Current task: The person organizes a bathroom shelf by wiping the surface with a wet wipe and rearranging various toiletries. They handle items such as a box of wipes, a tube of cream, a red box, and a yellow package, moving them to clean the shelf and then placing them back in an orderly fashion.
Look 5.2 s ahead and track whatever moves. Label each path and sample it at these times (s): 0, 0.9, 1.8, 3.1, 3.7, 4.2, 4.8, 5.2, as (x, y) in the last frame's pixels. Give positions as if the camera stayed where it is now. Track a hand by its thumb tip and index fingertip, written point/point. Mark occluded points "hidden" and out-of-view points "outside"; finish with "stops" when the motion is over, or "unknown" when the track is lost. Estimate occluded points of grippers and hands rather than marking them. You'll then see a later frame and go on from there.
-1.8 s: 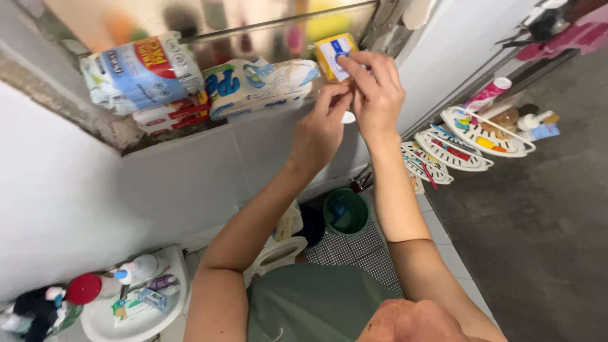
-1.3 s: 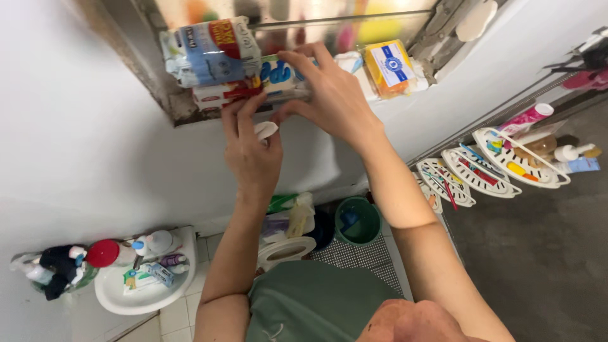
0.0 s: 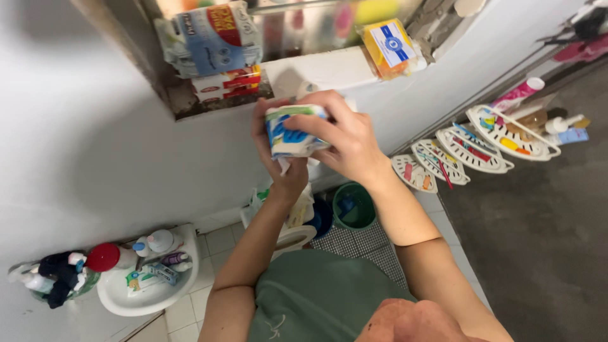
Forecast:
long white laundry soap pack with blue lettering: (296, 130) (377, 211) (381, 214) (404, 217) (401, 234) (396, 236) (395, 240) (396, 245)
crumpled wet wipe: hidden (408, 216) (431, 199) (441, 201) hidden hidden hidden (420, 214)
small white scrap: (283, 166) (371, 191) (378, 196) (392, 195) (389, 209) (379, 211) (379, 212) (376, 218)
left hand: (308, 140)/(271, 101) (388, 198)/(388, 201) (389, 196)/(382, 200) (413, 191)/(415, 195) (407, 204)/(407, 197) (396, 206)/(397, 197) (395, 212)/(394, 211) (391, 219)/(394, 217)
right hand: (300, 145)/(296, 118) (401, 189)/(396, 183) (420, 193)/(422, 189) (428, 197)/(425, 192) (418, 205)/(411, 202) (405, 201)/(403, 194) (405, 208)/(401, 208) (418, 215)/(410, 220)

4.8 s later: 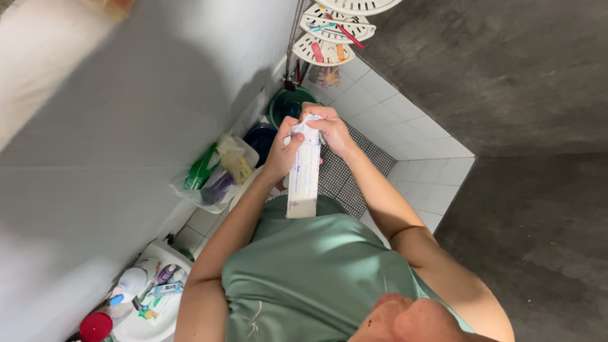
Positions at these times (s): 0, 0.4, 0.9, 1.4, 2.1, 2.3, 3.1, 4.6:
long white laundry soap pack with blue lettering: (304, 171) (306, 176) (302, 179) (305, 176) (307, 172) (306, 170) (313, 195) (302, 136)
crumpled wet wipe: hidden (321, 126) (321, 129) (333, 146) (329, 123) (333, 128) (332, 149) (350, 121)
left hand: (303, 132)/(303, 130) (304, 139)/(307, 135) (301, 138)/(305, 136) (298, 133)/(303, 135) (301, 132)/(304, 129) (310, 142)/(302, 122) (312, 171)/(313, 170) (303, 112)/(304, 118)
right hand: (308, 124)/(305, 126) (318, 128)/(316, 136) (315, 136)/(311, 138) (331, 130)/(325, 142) (315, 123)/(316, 130) (319, 130)/(322, 126) (319, 161)/(319, 151) (335, 112)/(324, 106)

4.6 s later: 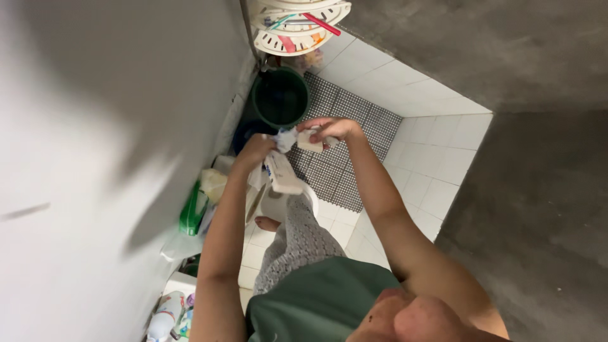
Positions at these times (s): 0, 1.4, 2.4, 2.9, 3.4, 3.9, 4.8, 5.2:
long white laundry soap pack with blue lettering: (282, 171) (284, 140) outside outside outside outside outside outside
crumpled wet wipe: (330, 142) hidden outside outside outside outside outside outside
left hand: (275, 145)/(279, 148) (256, 126)/(262, 124) outside/(122, 334) outside outside outside outside outside
right hand: (310, 139)/(297, 130) (269, 135)/(259, 112) outside outside outside outside outside outside

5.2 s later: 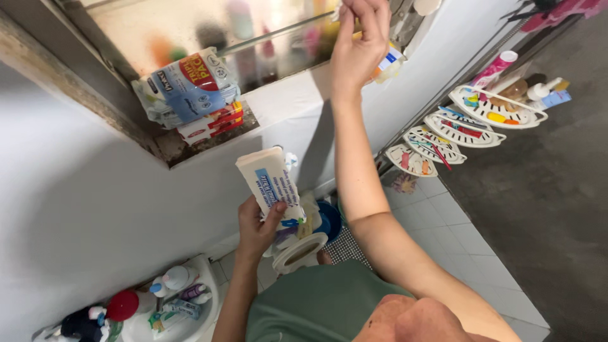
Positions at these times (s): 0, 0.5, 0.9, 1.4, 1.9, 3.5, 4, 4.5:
long white laundry soap pack with blue lettering: (271, 184) (275, 183) (272, 180) (273, 183) (260, 185) (237, 191) (241, 195) (250, 185)
left hand: (285, 202)/(283, 198) (286, 199)/(284, 195) (282, 197)/(281, 193) (285, 200)/(284, 196) (273, 203)/(273, 198) (248, 205)/(249, 199) (251, 208)/(254, 201) (262, 201)/(264, 197)
right hand: (334, 22)/(331, 1) (321, 10)/outside (303, 34)/(305, 0) outside outside outside outside outside

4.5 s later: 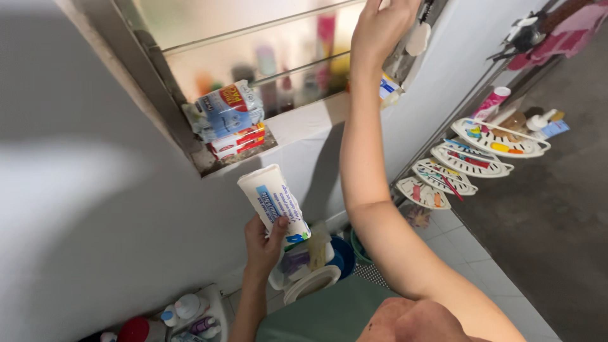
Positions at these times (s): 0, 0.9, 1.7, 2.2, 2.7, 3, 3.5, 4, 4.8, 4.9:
long white laundry soap pack with blue lettering: (274, 203) (297, 197) (293, 200) (285, 202) (279, 205) (295, 185) (333, 118) (306, 120) stops
light blue triple pack: (224, 110) (224, 110) (224, 110) (224, 110) (224, 110) (224, 110) (224, 110) (224, 110) (219, 110) (240, 102)
crumpled wet wipe: hidden hidden (376, 42) (316, 110) (291, 123) (320, 116) (331, 153) (309, 146) (256, 152) (272, 147)
small white scrap: hidden hidden hidden hidden hidden hidden hidden (246, 182) (229, 165) (246, 162)
left hand: (284, 217)/(285, 215) (306, 213)/(307, 209) (301, 213)/(302, 213) (296, 217)/(297, 216) (291, 219)/(290, 218) (307, 202)/(301, 197) (324, 112)/(308, 118) (261, 161)/(221, 143) (243, 147)/(187, 127) (265, 149)/(206, 122)
right hand: outside outside/(384, 7) (383, 36)/(379, 33) (325, 105)/(320, 101) (313, 160)/(285, 142) (331, 148)/(320, 137) (338, 156)/(335, 150) (316, 142)/(312, 131) (259, 142)/(253, 91) (280, 141)/(280, 90)

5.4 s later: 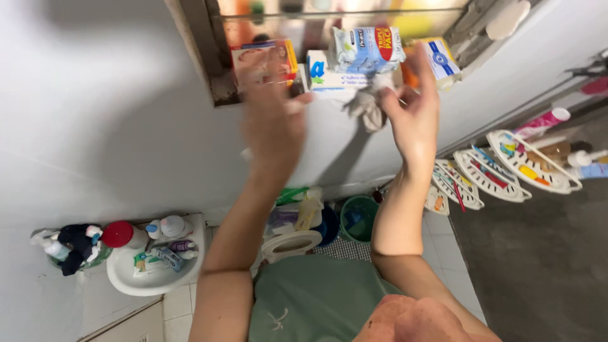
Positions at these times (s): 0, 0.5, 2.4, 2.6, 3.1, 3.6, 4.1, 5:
red and white soap boxes: (266, 63) (265, 73) (216, 149) (219, 152) (203, 160) (218, 160) (223, 161) (274, 98)
crumpled wet wipe: (371, 105) (283, 134) hidden (217, 74) (250, 78) (248, 84) (233, 81) (402, 104)
small white scrap: (294, 107) (258, 119) hidden hidden hidden hidden hidden hidden
left hand: (303, 93)/(277, 44) (264, 113)/(228, 56) (235, 178)/(197, 119) (238, 178)/(198, 121) (225, 186)/(183, 133) (242, 186)/(198, 131) (246, 186)/(199, 130) (280, 138)/(263, 59)
right hand: (386, 90)/(419, 40) (284, 125)/(289, 61) outside (226, 70)/(231, 59) (270, 88)/(247, 78) (267, 102)/(249, 74) (244, 102)/(226, 89) (380, 96)/(406, 86)

